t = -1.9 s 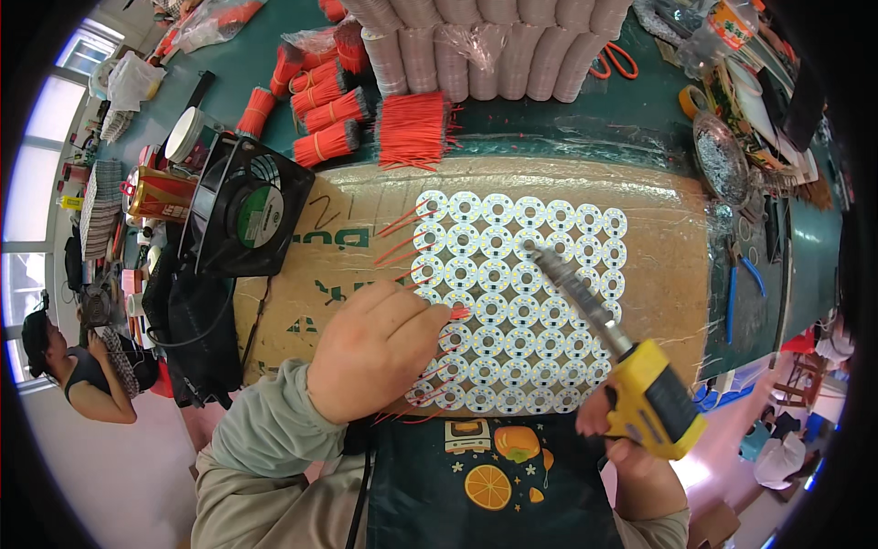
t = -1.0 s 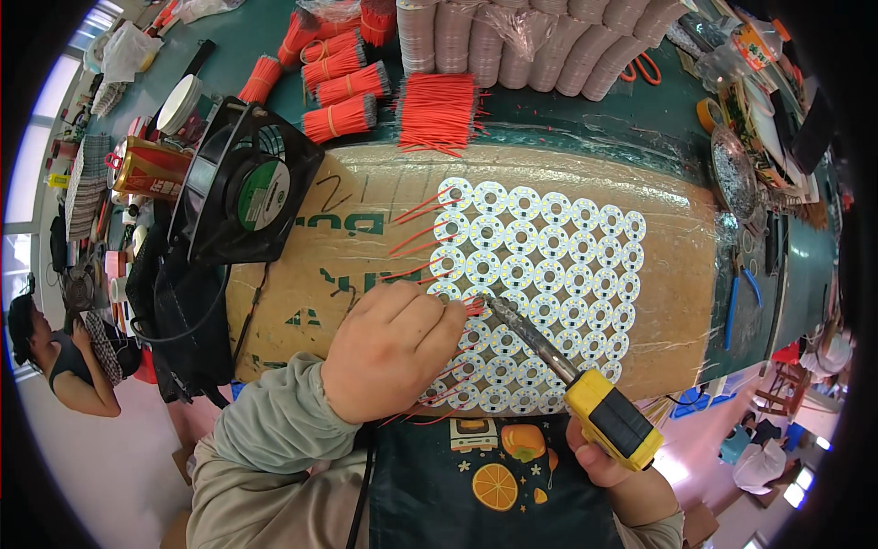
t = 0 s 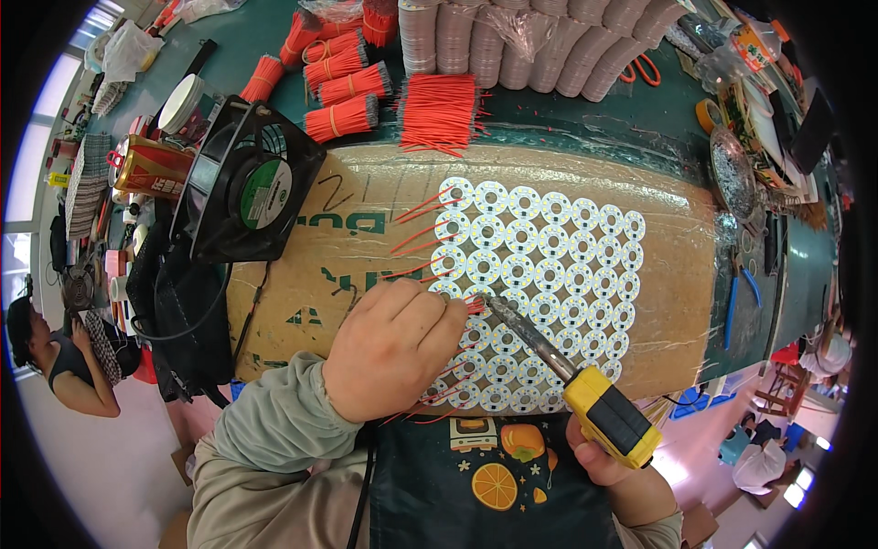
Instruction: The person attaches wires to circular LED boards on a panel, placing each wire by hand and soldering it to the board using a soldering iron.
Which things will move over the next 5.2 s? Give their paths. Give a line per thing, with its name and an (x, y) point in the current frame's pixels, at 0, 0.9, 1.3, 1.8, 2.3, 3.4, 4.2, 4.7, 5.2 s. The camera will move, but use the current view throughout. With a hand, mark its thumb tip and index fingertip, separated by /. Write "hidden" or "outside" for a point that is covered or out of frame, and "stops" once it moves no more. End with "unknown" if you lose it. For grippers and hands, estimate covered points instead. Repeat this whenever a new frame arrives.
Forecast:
yellow soldering gun: (590, 391) (585, 388) (592, 387) (589, 389) (587, 392) (643, 362) (678, 311) (669, 336) (645, 344)
small bunch of red wires: (473, 305) (471, 306) (472, 304) (472, 304) (472, 304) (472, 305) (459, 300) (472, 242) (513, 279)
left hand: (438, 333)/(460, 308) (437, 331)/(459, 308) (437, 331)/(460, 309) (438, 332)/(459, 308) (438, 333)/(458, 309) (439, 330)/(460, 309) (429, 305)/(442, 291) (444, 255)/(459, 237) (469, 293)/(499, 278)
right hand: (563, 451)/(565, 416) (564, 450)/(562, 405) (565, 455)/(571, 397) (566, 450)/(566, 407) (564, 447)/(566, 412) (637, 427)/(602, 373) (688, 354)/(647, 337) (663, 429)/(627, 345) (635, 429)/(603, 357)

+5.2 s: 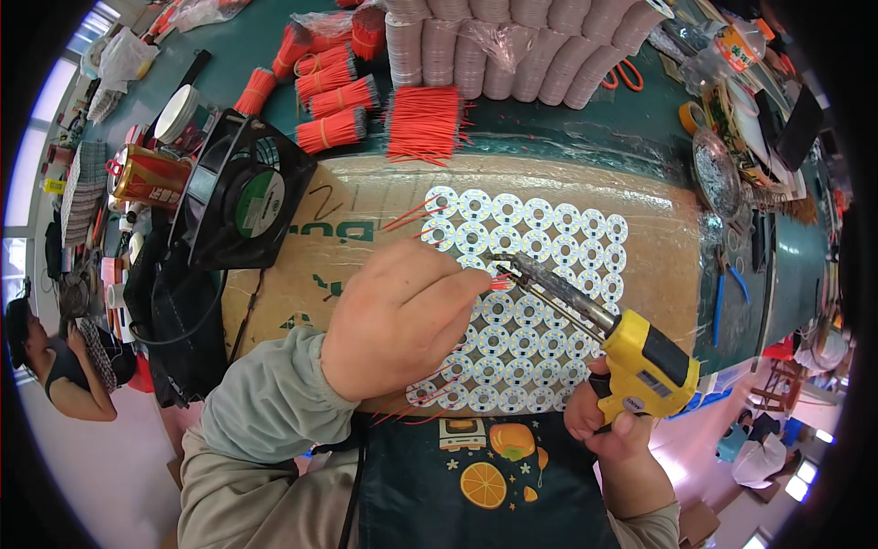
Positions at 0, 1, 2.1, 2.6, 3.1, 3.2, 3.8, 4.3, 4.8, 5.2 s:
yellow soldering gun: (630, 343) (650, 331) (593, 375) (588, 377) (584, 376) (584, 375) (597, 376) (601, 364) (585, 358) (579, 357)
small bunch of red wires: (497, 283) (471, 271) (463, 285) (469, 288) (474, 291) (473, 291) (474, 291) (468, 276) stops
left hand: (455, 298)/(483, 281) (440, 287)/(458, 268) (434, 300)/(450, 286) unknown
right hand: (622, 426)/(589, 357) (657, 393)/(609, 355) (565, 447)/(568, 408) (563, 446)/(566, 392) (564, 441)/(564, 402) (561, 442)/(563, 404) (560, 445)/(572, 404) (570, 428)/(570, 409) (553, 431)/(565, 384) (555, 426)/(566, 395)

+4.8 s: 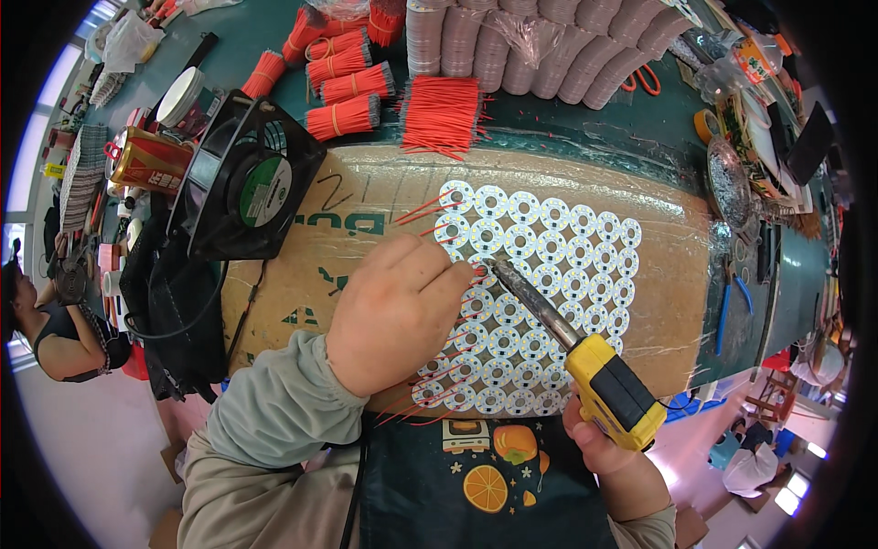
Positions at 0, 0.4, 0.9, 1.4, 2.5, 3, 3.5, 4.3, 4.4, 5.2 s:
yellow soldering gun: (591, 361) (586, 360) (573, 359) (621, 352) (598, 326) (602, 325) (596, 324) (602, 342) stops
small bunch of red wires: (477, 272) (476, 274) (473, 274) (474, 273) (484, 237) (485, 237) (484, 237) (491, 247) stops
left hand: (447, 293)/(465, 274) (446, 295)/(467, 275) (443, 291)/(463, 273) (446, 293)/(462, 273) (456, 254)/(474, 240) (458, 256)/(472, 242) (458, 255)/(473, 240) (461, 267)/(480, 251) stops
right hand: (557, 434)/(571, 386) (559, 429)/(571, 398) (554, 427)/(557, 388) (592, 443)/(593, 368) (566, 402)/(580, 357) (571, 399)/(573, 371) (569, 398)/(576, 371) (574, 412)/(580, 401) (573, 411)/(580, 403) (572, 409)/(581, 393)

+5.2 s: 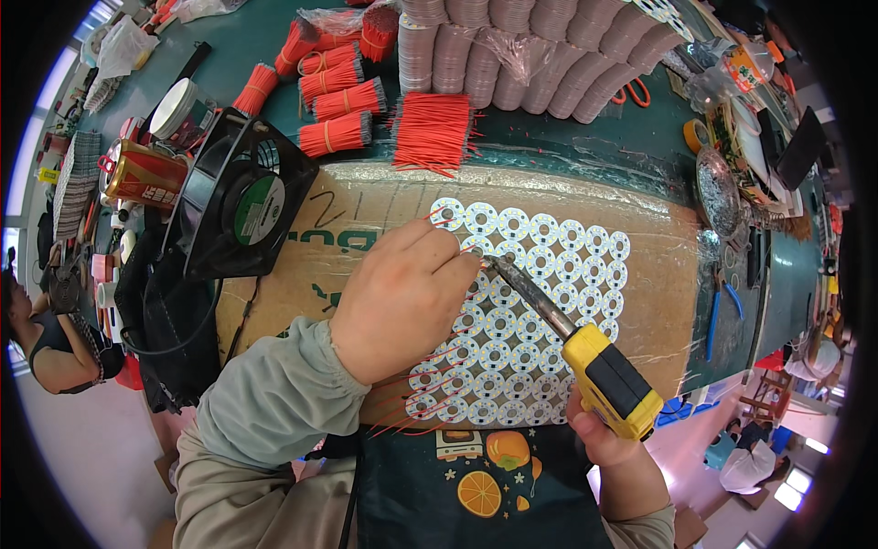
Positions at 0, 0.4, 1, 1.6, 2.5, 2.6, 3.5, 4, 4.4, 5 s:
yellow soldering gun: (589, 351) (589, 352) (587, 352) (582, 353) (585, 351) (587, 351) (646, 316) (653, 298) (659, 296) (749, 362)
small bunch of red wires: (483, 262) (484, 262) (481, 261) (483, 262) (483, 261) (483, 261) (481, 260) (479, 262) (478, 222) (456, 220)
right hand: (564, 418)/(572, 403) (565, 418)/(572, 404) (566, 421)/(574, 393) (559, 422)/(569, 382) (560, 420)/(569, 397) (564, 418)/(572, 399) (648, 384)/(606, 336) (667, 356)/(615, 324) (675, 356)/(623, 324) (744, 388)/(733, 359)

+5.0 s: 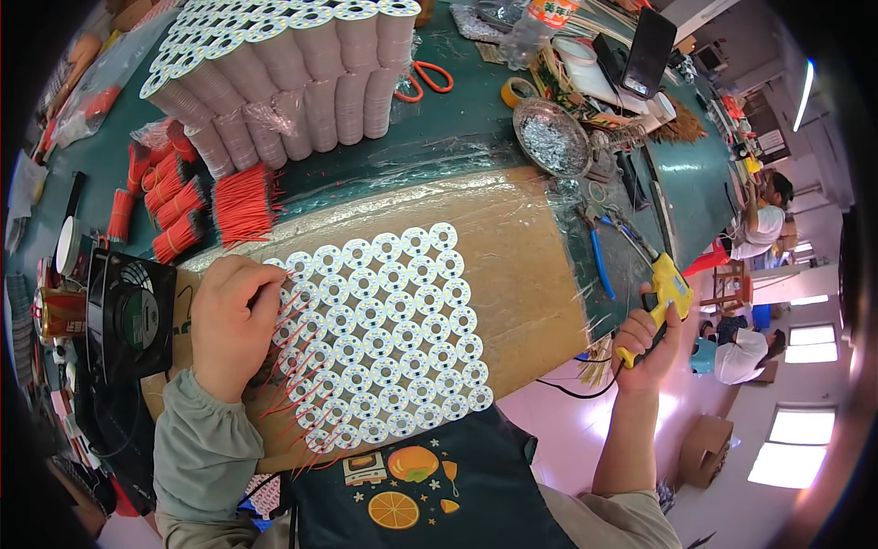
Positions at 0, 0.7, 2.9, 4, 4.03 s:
yellow soldering gun: (665, 279) (661, 268) (429, 303) (442, 311) (442, 311)
small bunch of red wires: (289, 274) (285, 273) (304, 264) (309, 272) (309, 272)
left hand: (272, 287)/(272, 278) (271, 285)/(272, 276) (289, 282)/(290, 271) (297, 294)/(300, 280) (297, 294)/(300, 280)
right hand: (673, 304)/(646, 283) (671, 295)/(642, 277) (430, 384)/(426, 353) (443, 392)/(441, 341) (442, 392)/(441, 342)

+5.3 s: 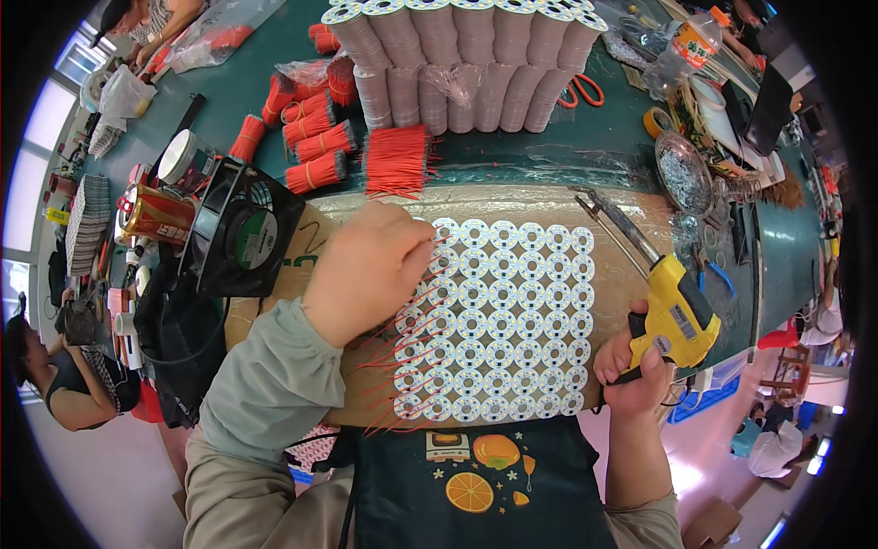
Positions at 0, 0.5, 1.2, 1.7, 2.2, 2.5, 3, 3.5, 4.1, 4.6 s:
yellow soldering gun: (668, 288) (660, 286) (655, 285) (654, 286) (641, 289) (602, 304) (580, 308) (578, 301) (574, 306) (599, 302)
small bunch of red wires: hidden hidden (405, 169) (442, 197) (465, 239) stops
left hand: (424, 249)/(427, 237) (383, 173)/(386, 162) (385, 180)/(385, 171) (413, 206)/(423, 190) (430, 255)/(452, 229) (437, 260)/(459, 234) (435, 267)/(460, 237) stops
right hand: (655, 352)/(632, 299) (644, 353)/(623, 298) (639, 353)/(617, 301) (638, 355)/(618, 300) (630, 363)/(614, 305) (600, 401)/(581, 327) (570, 388)/(572, 354) (573, 375)/(571, 333) (559, 382)/(570, 364) (586, 379)/(582, 319)

